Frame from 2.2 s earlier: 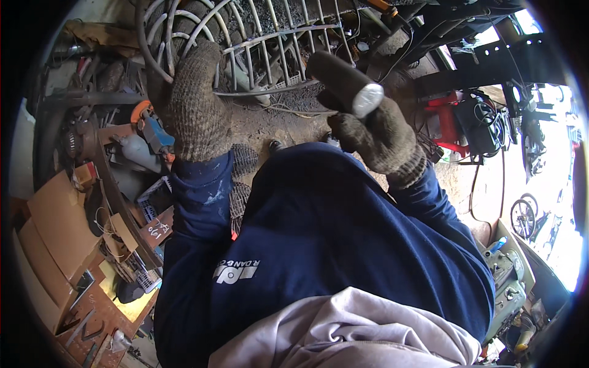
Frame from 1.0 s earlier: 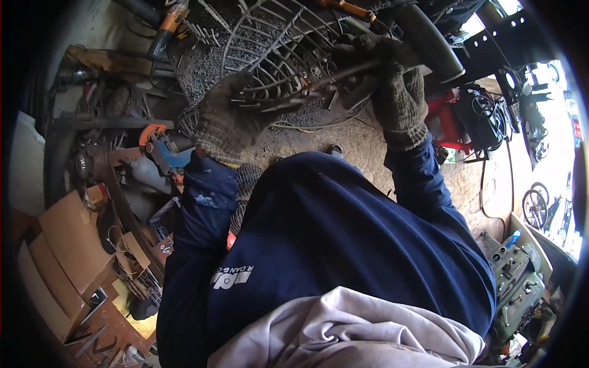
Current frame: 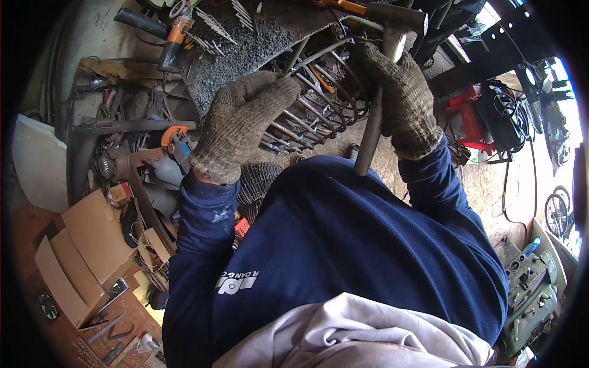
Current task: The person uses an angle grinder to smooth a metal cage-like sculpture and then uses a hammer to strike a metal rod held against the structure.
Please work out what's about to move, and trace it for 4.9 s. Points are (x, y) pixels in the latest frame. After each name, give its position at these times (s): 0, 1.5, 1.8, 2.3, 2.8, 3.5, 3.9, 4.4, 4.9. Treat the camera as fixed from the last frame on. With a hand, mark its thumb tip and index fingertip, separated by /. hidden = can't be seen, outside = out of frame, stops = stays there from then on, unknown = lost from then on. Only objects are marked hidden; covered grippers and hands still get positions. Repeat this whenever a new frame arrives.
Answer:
curved metal wire cage: (311, 94) (260, 88) (266, 87) (256, 92) (257, 101) (264, 106) (277, 102) (270, 97) (263, 103)
steel hammer with cylindrical head: (394, 29) (345, 83) (357, 98) (347, 72) (340, 85) (359, 70) (376, 72) (361, 88) (324, 109)
left hand: (292, 108)/(289, 83) (234, 100)/(229, 98) (237, 96)/(233, 94) (217, 109)/(223, 89) (216, 112)/(215, 100) (219, 115)/(216, 110) (239, 106)/(237, 104) (229, 103)/(227, 103) (236, 106)/(230, 109)
right hand: (366, 57)/(356, 48) (318, 108)/(314, 68) (311, 116)/(313, 64) (315, 104)/(320, 70) (313, 117)/(316, 79) (328, 97)/(339, 52) (330, 96)/(343, 64) (327, 105)/(343, 76) (316, 137)/(315, 113)

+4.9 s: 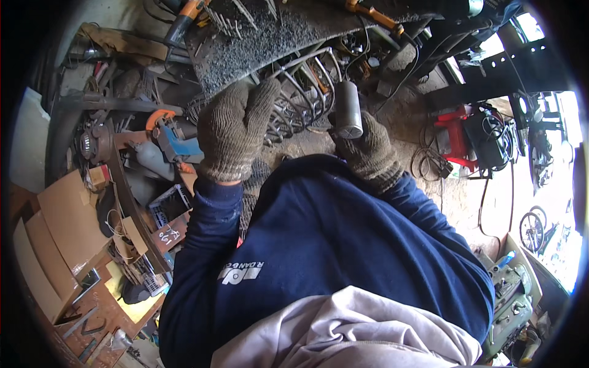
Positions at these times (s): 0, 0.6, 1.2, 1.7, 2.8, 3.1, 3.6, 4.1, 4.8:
curved metal wire cage: (296, 94) (298, 96) (293, 95) (286, 81) (282, 90) (284, 89) (286, 98) (299, 96) (281, 94)
steel hammer with cylindrical head: (347, 110) (369, 148) (317, 98) (330, 103) (341, 88) (311, 88) (367, 67) (380, 69) (386, 78)
left hand: (269, 91)/(257, 94) (272, 88)/(256, 98) (274, 90)/(258, 93) (261, 86)/(248, 99) (264, 92)/(245, 100) (266, 86)/(249, 96) (248, 91)/(243, 91) (269, 84)/(263, 92) (225, 75)/(233, 73)
right hand: (336, 137)/(336, 113) (331, 131)/(334, 115) (320, 133)/(326, 109) (329, 134)/(331, 106) (330, 122)/(337, 100) (325, 128)/(324, 103) (343, 96)/(354, 78) (339, 98)/(341, 78) (353, 104)/(355, 82)

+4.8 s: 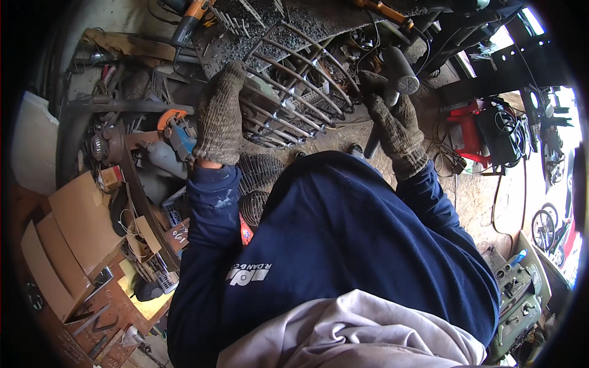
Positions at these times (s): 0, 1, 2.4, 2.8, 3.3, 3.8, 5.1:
curved metal wire cage: (293, 90) (299, 92) (294, 93) (304, 94) (294, 75) (283, 98) (252, 48)
steel hammer with cylindrical head: (399, 74) (390, 69) (387, 98) (338, 90) (347, 75) (368, 87) (334, 64)
left hand: (235, 72)/(243, 70) (260, 92)/(255, 94) (246, 87)/(249, 87) (283, 93)/(265, 99) (282, 83)/(259, 98) (262, 84)/(241, 108) (256, 20)/(243, 12)
right hand: (367, 100)/(368, 78) (355, 96)/(365, 77) (374, 121)/(365, 102) (337, 122)/(345, 90) (348, 106)/(353, 90) (342, 120)/(351, 90) (324, 85)/(327, 78)

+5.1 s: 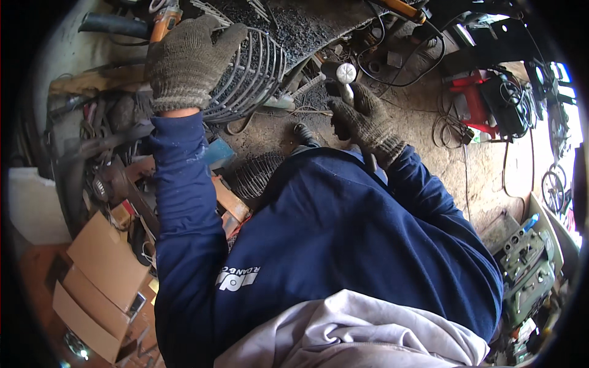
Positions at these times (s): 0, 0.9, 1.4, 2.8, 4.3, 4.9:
curved metal wire cage: (241, 74) (247, 67) (246, 67) (243, 79) (234, 79) (230, 80)
steel hammer with cylindrical head: (341, 75) (335, 43) (301, 61) (305, 52) (297, 51) (286, 51)
left hand: (237, 39)/(219, 29) (242, 44)/(218, 36) (230, 47)/(209, 38) (234, 37)/(208, 44) (220, 38)/(205, 38) (211, 35)/(197, 38)
right hand: (333, 105)/(334, 90) (322, 71)/(317, 65) (313, 84)/(309, 81) (308, 78)/(318, 87) (309, 75)/(316, 74) (302, 79)/(307, 76)

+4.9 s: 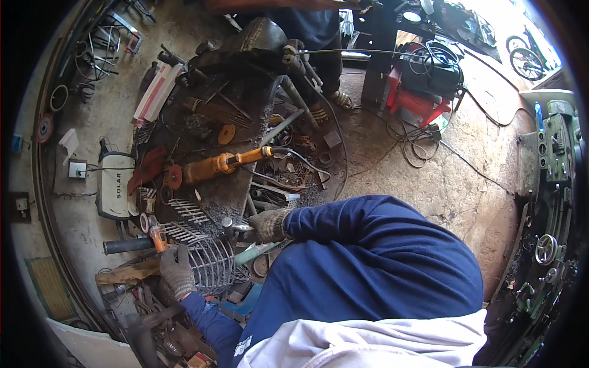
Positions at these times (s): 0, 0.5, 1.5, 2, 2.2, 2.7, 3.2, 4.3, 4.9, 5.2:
right hand: (249, 240)/(255, 230) (244, 235)/(251, 228) (245, 230)/(255, 224) stops

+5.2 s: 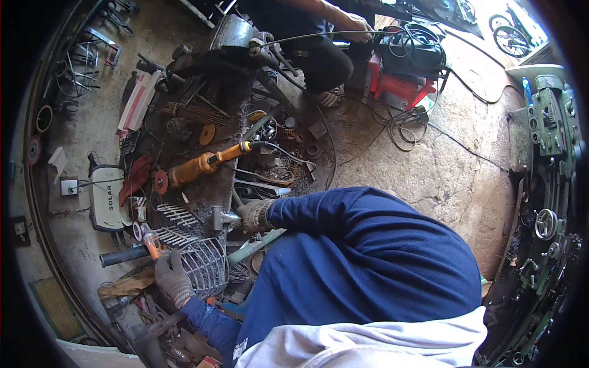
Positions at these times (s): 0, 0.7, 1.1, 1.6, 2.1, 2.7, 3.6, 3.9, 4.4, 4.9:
curved metal wire cage: (202, 267) (202, 265) (203, 266) (183, 287) (187, 288) (197, 265) stops
steel hammer with cylindrical head: (220, 218) (230, 211) (232, 205) (235, 201) (236, 201) (231, 208) (223, 215) (231, 208) (221, 228) (223, 219)
left hand: (175, 252)/(170, 256) (182, 249)/(176, 254) (184, 254)/(180, 257) (152, 297)/(155, 299) (155, 295)/(158, 297) (181, 255)/(173, 250) (190, 253)/(170, 250) stops
right hand: (233, 228)/(244, 223) (243, 220)/(251, 207) (245, 219)/(250, 202) (245, 215)/(254, 207) (247, 216)/(255, 204) (243, 224)/(254, 220) (230, 239)/(233, 232) (235, 243)/(239, 233) (231, 248)/(238, 238) (232, 240)/(243, 239)

